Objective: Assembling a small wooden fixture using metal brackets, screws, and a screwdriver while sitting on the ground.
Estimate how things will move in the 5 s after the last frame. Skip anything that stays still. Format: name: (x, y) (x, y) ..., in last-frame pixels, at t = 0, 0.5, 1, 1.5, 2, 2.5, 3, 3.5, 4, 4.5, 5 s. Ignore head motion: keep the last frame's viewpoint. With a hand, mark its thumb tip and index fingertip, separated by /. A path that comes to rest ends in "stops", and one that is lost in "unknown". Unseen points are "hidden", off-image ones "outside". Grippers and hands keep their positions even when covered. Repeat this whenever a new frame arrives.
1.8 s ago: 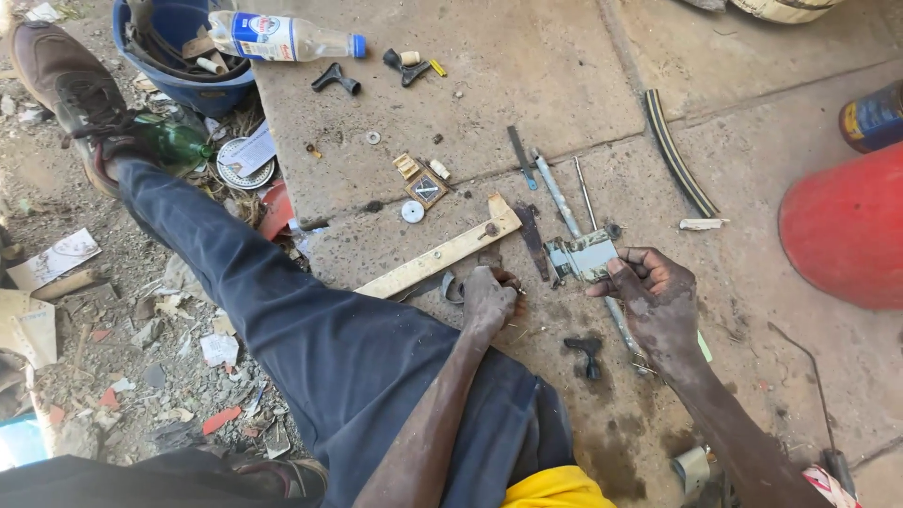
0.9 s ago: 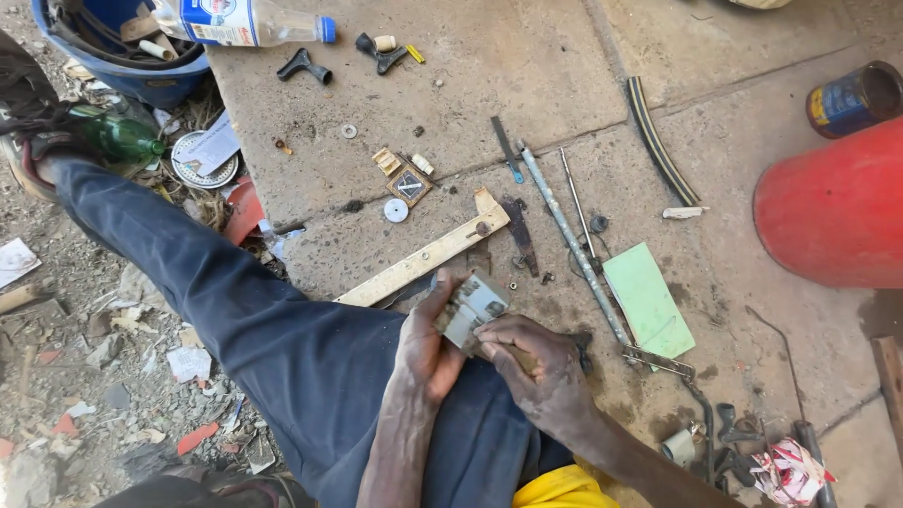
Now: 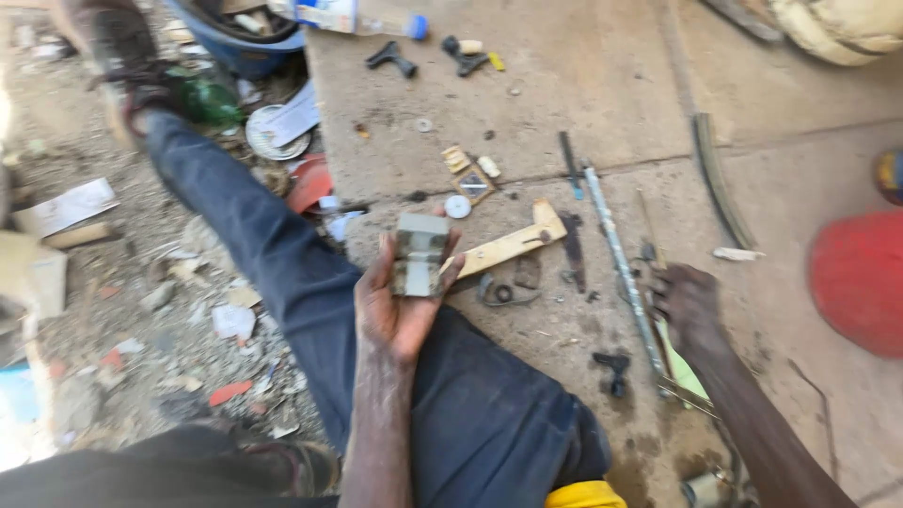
grey metal bracket: (419, 255) (381, 252) (381, 257) (396, 260) (409, 260) (408, 260) (399, 257) (378, 253) (315, 245) (246, 248) (185, 260)
long screwdriver with black handle: (653, 251) (444, 362) (425, 369) (439, 379) (446, 383) (454, 383) (446, 357) (441, 345) (417, 367) (375, 349) (345, 365)
left hand: (384, 241)/(410, 214) (349, 243)/(366, 209) (347, 242)/(368, 213) (360, 245)/(385, 212) (380, 250)/(405, 215) (378, 250)/(401, 214) (361, 249)/(385, 225) (328, 246)/(369, 217) (275, 245)/(296, 193) (167, 256)/(198, 187) (87, 278)/(130, 190)
right hand: (664, 276)/(662, 274) (494, 398)/(484, 360) (469, 389)/(452, 357) (472, 391)/(458, 353) (489, 401)/(480, 365) (484, 387)/(474, 350) (486, 384)/(473, 346) (485, 367)/(473, 332) (471, 375)/(449, 337) (451, 385)/(433, 341) (434, 386)/(407, 341)

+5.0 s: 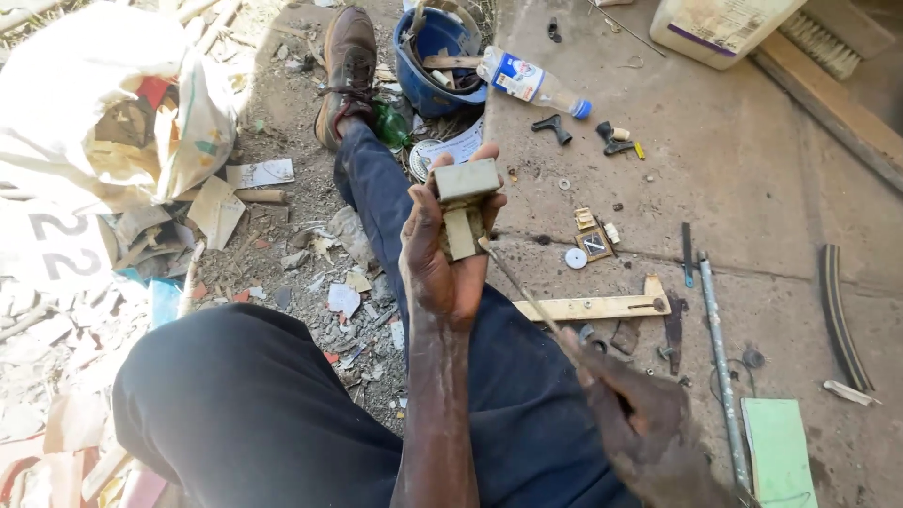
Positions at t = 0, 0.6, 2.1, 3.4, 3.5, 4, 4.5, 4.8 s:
grey metal bracket: (466, 205) (429, 207) (474, 214) (518, 230) (518, 230) (519, 233) (521, 225) (524, 225)
long screwdriver with black handle: (547, 319) (568, 290) (539, 276) (560, 299) (580, 304) (600, 328) (594, 318) (590, 270)
left hand: (418, 192)/(449, 150) (381, 193)/(411, 150) (428, 192)/(451, 149) (491, 207)/(516, 177) (488, 206)/(515, 178) (496, 215)/(506, 205) (509, 219)/(507, 189) (522, 220)/(515, 179)
right hand: (585, 376)/(573, 330) (614, 331)/(590, 287) (591, 308)/(555, 275) (619, 338)/(581, 297) (627, 339)/(590, 300) (642, 369)/(628, 331) (623, 366)/(613, 322) (622, 333)/(606, 293)

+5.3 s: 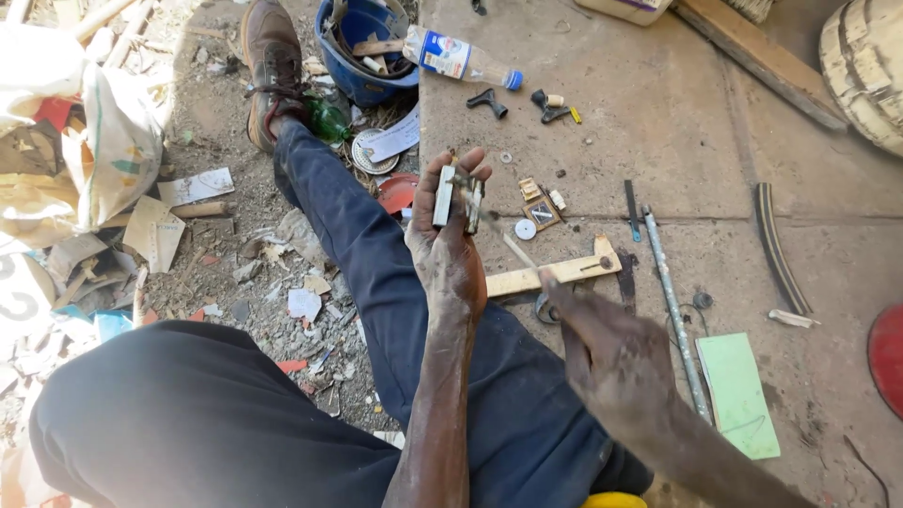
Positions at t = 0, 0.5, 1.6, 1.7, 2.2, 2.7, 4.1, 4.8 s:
grey metal bracket: (457, 198) (455, 203) (493, 218) (474, 217) (461, 210) (466, 213) (474, 238) (477, 229)
long screwdriver with black handle: (543, 277) (518, 260) (508, 260) (489, 291) (495, 276) (500, 254) (618, 201) (618, 201)
left hand: (458, 194)/(446, 157) (461, 198)/(447, 164) (443, 203)/(464, 173) (433, 202)/(455, 174) (431, 200)/(442, 169) (432, 200)/(445, 172) (475, 207)/(470, 200) (448, 193)/(462, 183)
right hand: (570, 320)/(543, 272) (562, 323)/(539, 275) (517, 317)/(512, 275) (513, 342)/(500, 297) (515, 328)/(499, 283) (519, 329)/(502, 277) (505, 205)/(501, 190) (471, 208)/(473, 204)

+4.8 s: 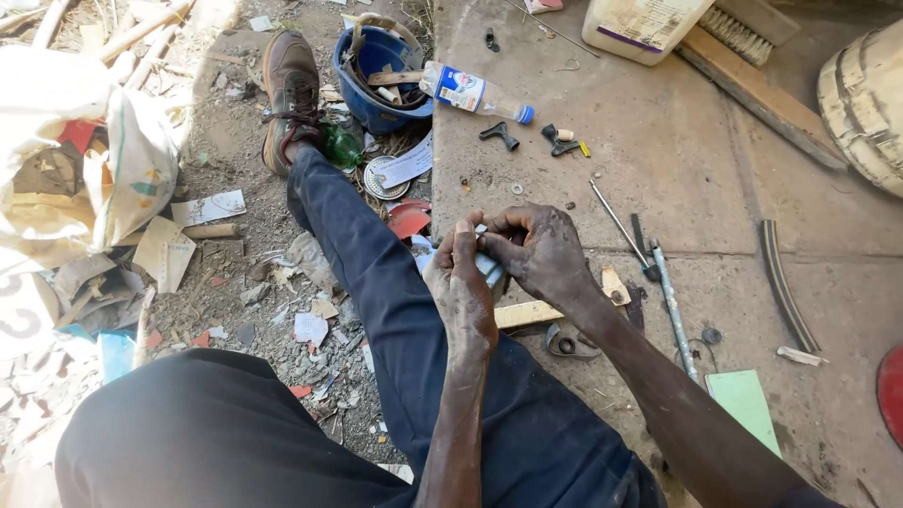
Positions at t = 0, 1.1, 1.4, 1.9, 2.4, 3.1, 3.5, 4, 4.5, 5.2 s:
grey metal bracket: (487, 262) (481, 244) (473, 254) (468, 257) (465, 255) (456, 257) (458, 258) (452, 267) (481, 272) (476, 271)
left hand: (459, 228)/(472, 217) (451, 224)/(473, 213) (443, 225)/(463, 213) (425, 225)/(444, 211) (418, 228)/(439, 213) (399, 231)/(424, 219) (399, 230)/(425, 220) (438, 216)/(448, 219) (474, 227)/(495, 221) (453, 230)/(488, 194)
right hand: (482, 242)/(483, 239) (486, 248)/(484, 247) (493, 236)/(494, 244) (489, 243)/(492, 231) (477, 248)/(492, 235) (478, 236)/(477, 233) (510, 219)/(494, 238) (464, 288)/(464, 290) (479, 307)/(495, 316) (496, 290)/(491, 289)

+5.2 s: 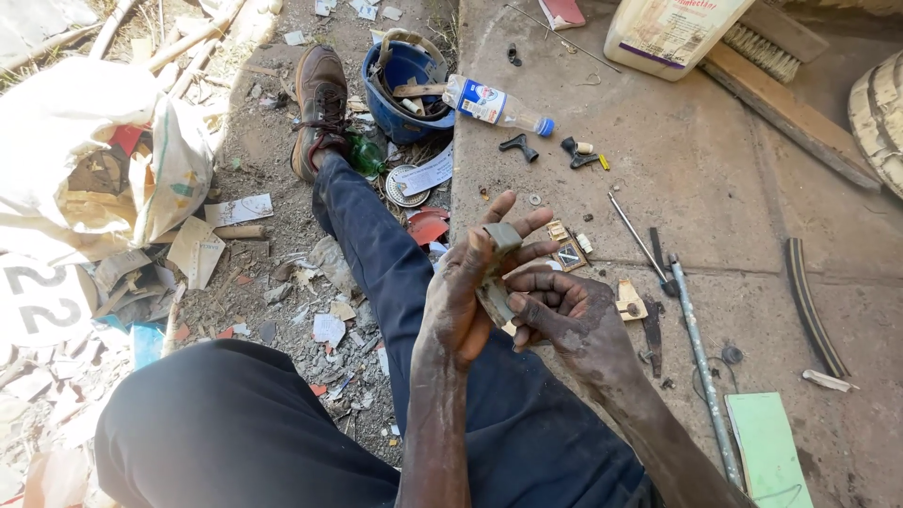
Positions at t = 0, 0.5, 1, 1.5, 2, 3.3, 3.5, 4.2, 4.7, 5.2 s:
grey metal bracket: (497, 272) (497, 254) (495, 249) (466, 248) (475, 259) (492, 266) (502, 268) (516, 272) (537, 260) (522, 258)
left hand: (475, 230)/(511, 197) (513, 247)/(494, 194) (538, 255)/(501, 195) (469, 226)/(448, 187) (449, 229)/(463, 190) (462, 238)/(489, 195) (466, 231)/(503, 199) (509, 242)/(521, 213) (541, 252)/(547, 218) (507, 243)/(526, 215)
right hand: (516, 291)/(510, 291) (518, 274)/(511, 285) (503, 286)/(499, 306) (513, 273)/(496, 305) (521, 295)/(508, 312) (516, 289)/(517, 267) (517, 263)/(513, 259) (534, 267)/(526, 272) (514, 302)/(510, 280) (499, 304)/(491, 303)

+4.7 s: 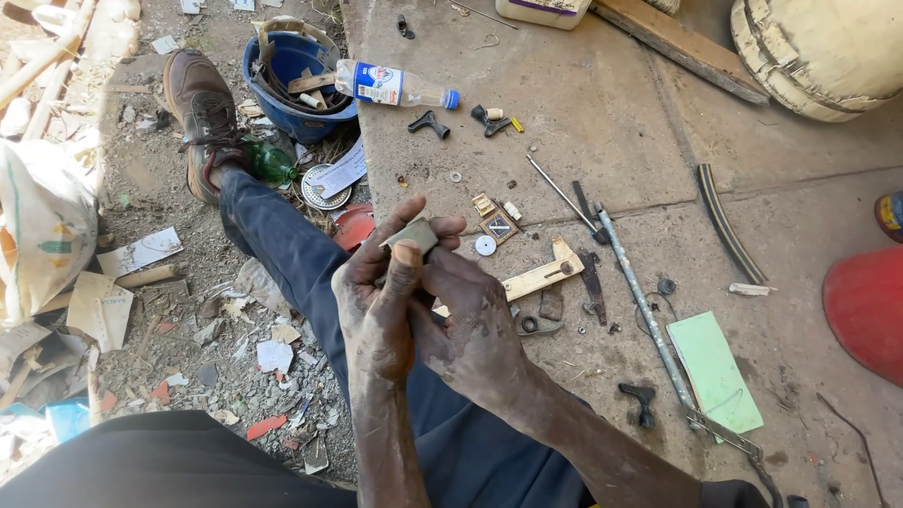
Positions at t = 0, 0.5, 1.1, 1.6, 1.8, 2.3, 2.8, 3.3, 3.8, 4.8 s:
grey metal bracket: (415, 251) (403, 251) (406, 245) (405, 265) (414, 266) (412, 268) (413, 240) (415, 241) (422, 259) (415, 272)
left hand: (407, 245)/(420, 203) (374, 241)/(400, 204) (388, 231)/(408, 200) (364, 219)/(405, 196) (362, 221)/(408, 201) (357, 223)/(408, 200) (395, 225)/(414, 195) (397, 224)/(413, 200) (377, 222)/(411, 196) (360, 224)/(410, 208)
right hand: (401, 300)/(392, 278) (391, 304)/(385, 304) (391, 294)/(396, 296) (408, 253)/(423, 233) (426, 238)/(436, 243) (439, 236)/(436, 247) (401, 271)/(400, 275) (402, 273)/(404, 271) (415, 255)/(423, 251) (459, 231)/(453, 250)

